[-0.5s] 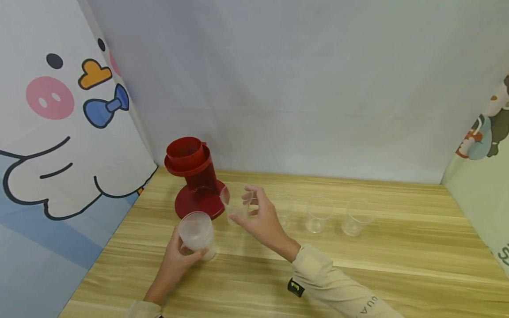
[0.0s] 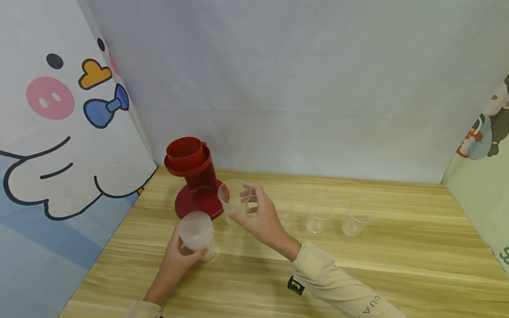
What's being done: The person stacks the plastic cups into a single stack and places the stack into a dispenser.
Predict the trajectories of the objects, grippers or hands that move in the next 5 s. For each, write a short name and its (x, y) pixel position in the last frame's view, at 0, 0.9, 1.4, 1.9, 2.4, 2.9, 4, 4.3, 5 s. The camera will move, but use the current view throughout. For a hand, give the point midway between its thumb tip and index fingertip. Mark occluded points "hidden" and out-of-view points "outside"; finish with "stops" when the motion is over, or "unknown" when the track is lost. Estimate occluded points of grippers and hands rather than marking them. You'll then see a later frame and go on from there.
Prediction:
clear plastic cup: (235, 201) (226, 199) (217, 197) (207, 199) (202, 203) (197, 206) (194, 214) (194, 218) (195, 224)
right hand: (233, 196) (226, 195) (218, 194) (207, 197) (203, 199) (199, 201) (196, 210) (196, 213) (196, 215)

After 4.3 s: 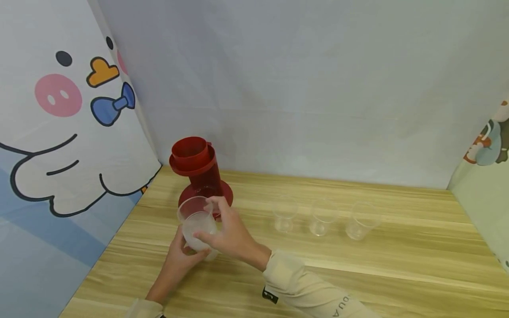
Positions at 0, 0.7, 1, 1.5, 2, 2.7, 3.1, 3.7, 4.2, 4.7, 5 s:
clear plastic cup: (197, 218) (198, 225) (198, 227) stops
right hand: (200, 214) (200, 215) (199, 219) (199, 219) (202, 219) (216, 215) (223, 213) (234, 211) (247, 207) (260, 201) (268, 200)

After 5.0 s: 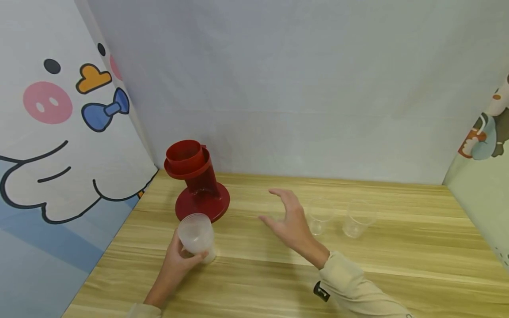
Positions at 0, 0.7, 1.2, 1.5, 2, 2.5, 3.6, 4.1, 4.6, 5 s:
clear plastic cup: (278, 212) (278, 212) (278, 212) (278, 212) (279, 215) (277, 216) (275, 211) (271, 209) (267, 207) (260, 206)
right hand: (261, 201) (269, 199) (271, 202) (273, 203) (271, 207) (269, 208) (263, 203) (259, 202) (256, 200) (251, 200)

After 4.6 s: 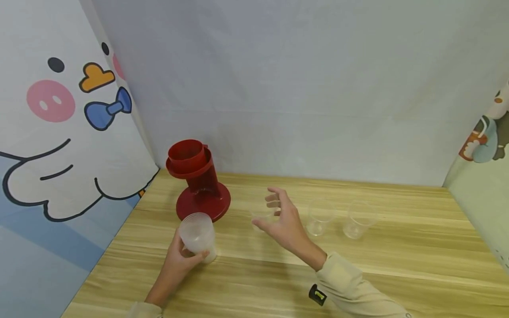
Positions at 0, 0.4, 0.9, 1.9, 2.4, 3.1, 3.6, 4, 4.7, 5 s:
clear plastic cup: (266, 208) (259, 206) (252, 206) (238, 208) (232, 207) (223, 206) (217, 205) (212, 203) (201, 204) (197, 204)
right hand: (256, 201) (251, 200) (245, 200) (233, 201) (228, 200) (220, 198) (214, 198) (208, 196) (199, 197) (195, 197)

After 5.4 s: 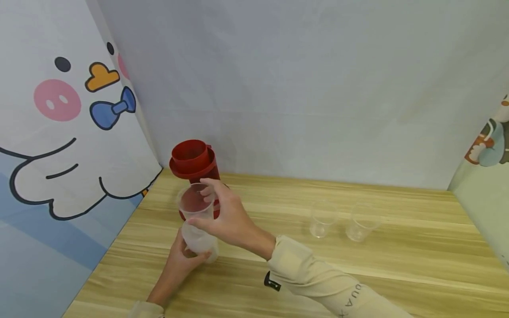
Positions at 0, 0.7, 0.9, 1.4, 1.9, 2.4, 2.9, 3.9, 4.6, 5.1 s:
clear plastic cup: (197, 206) (194, 213) (195, 214) (196, 219) (197, 224) (199, 229) stops
right hand: (195, 199) (193, 205) (193, 206) (194, 210) (197, 214) (198, 219) (198, 221) (212, 218) (229, 216) (241, 216)

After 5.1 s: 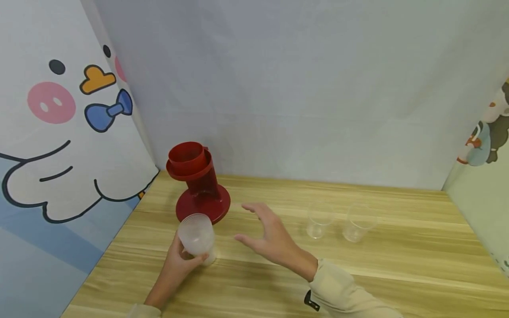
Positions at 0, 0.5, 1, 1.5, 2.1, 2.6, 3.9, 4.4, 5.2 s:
right hand: (236, 217) (250, 217) (262, 216) unknown

